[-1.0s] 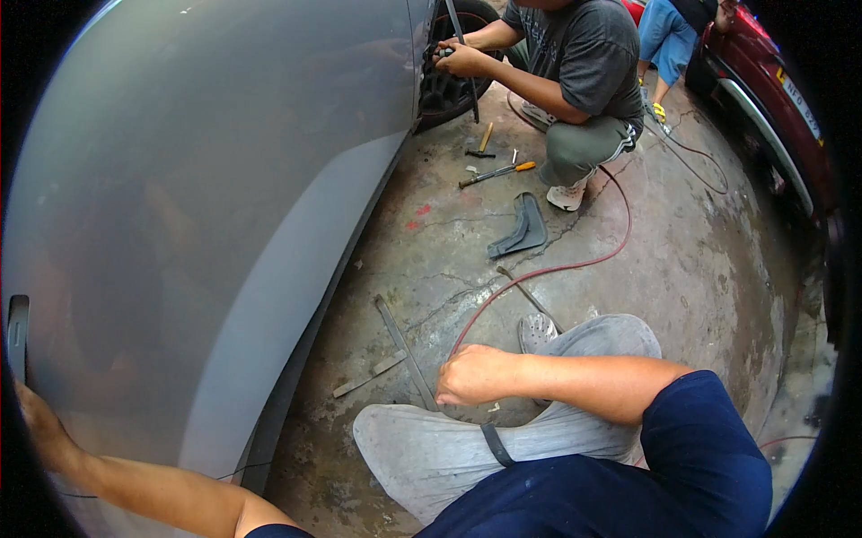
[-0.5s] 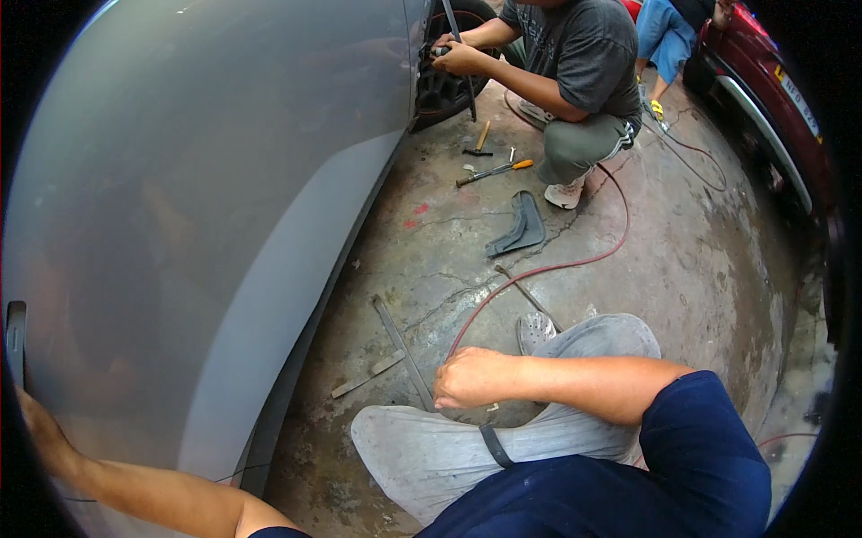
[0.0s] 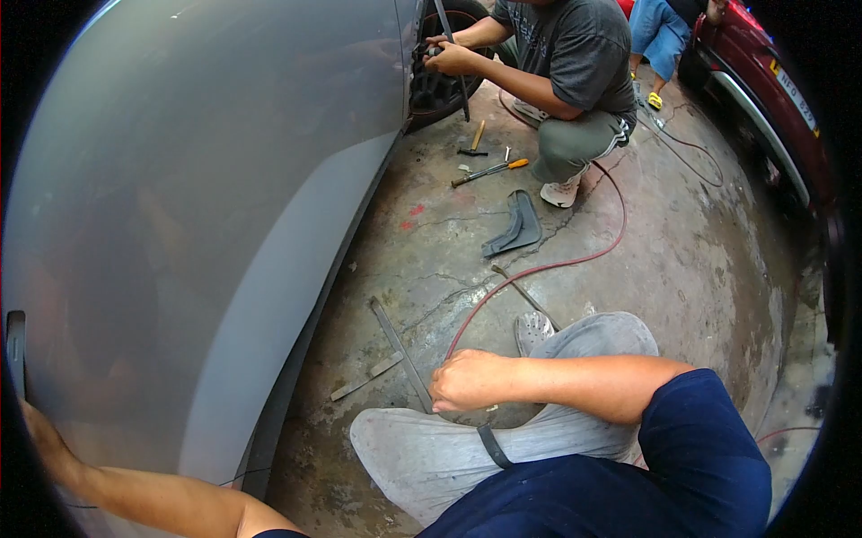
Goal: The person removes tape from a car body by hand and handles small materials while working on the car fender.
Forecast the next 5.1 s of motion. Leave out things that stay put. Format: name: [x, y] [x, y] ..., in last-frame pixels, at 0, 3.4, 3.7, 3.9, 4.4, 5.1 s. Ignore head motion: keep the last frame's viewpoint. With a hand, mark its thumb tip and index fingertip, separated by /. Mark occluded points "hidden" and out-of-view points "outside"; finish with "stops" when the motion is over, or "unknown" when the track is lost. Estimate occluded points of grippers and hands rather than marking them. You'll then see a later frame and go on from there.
right hand: [439, 410]/[448, 393] [444, 408]/[445, 394] [444, 412]/[452, 395] [445, 413]/[451, 396] [452, 396]/[445, 391] [451, 397]/[444, 391]

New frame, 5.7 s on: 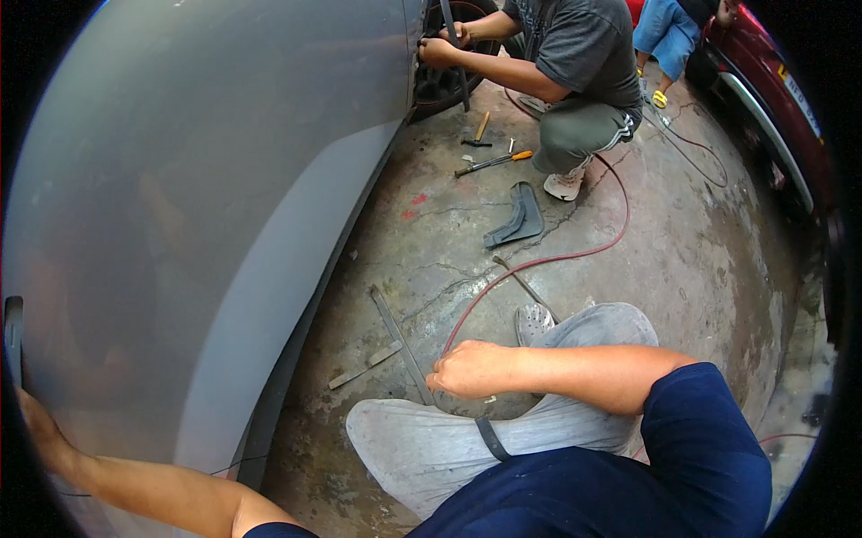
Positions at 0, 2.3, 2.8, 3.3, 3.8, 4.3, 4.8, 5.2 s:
gray car door: hidden hidden hidden hidden [192, 204] [186, 217] [192, 226] [196, 228]

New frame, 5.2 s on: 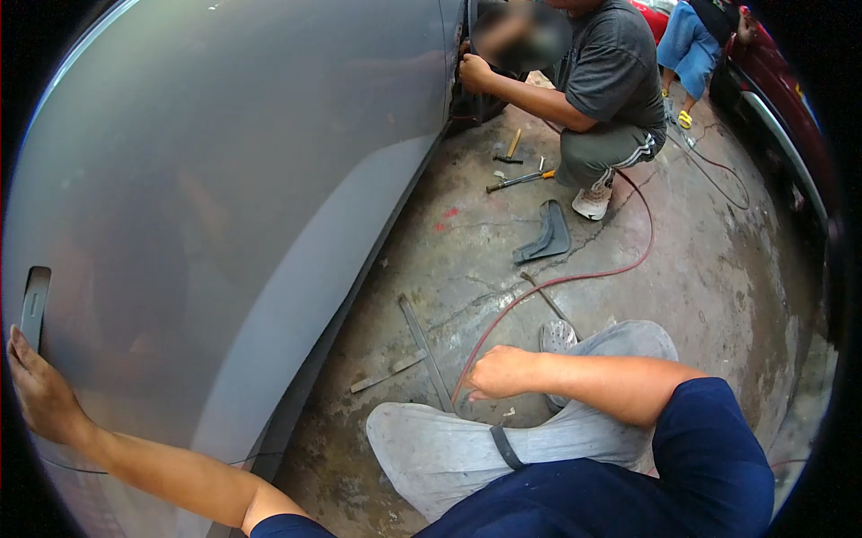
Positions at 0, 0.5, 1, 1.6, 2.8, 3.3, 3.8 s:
right hand: [474, 403]/[483, 386] [475, 402]/[481, 385] [478, 397]/[482, 382] [480, 386]/[478, 379] [467, 400]/[472, 386] [465, 401]/[469, 385] [463, 400]/[459, 386]

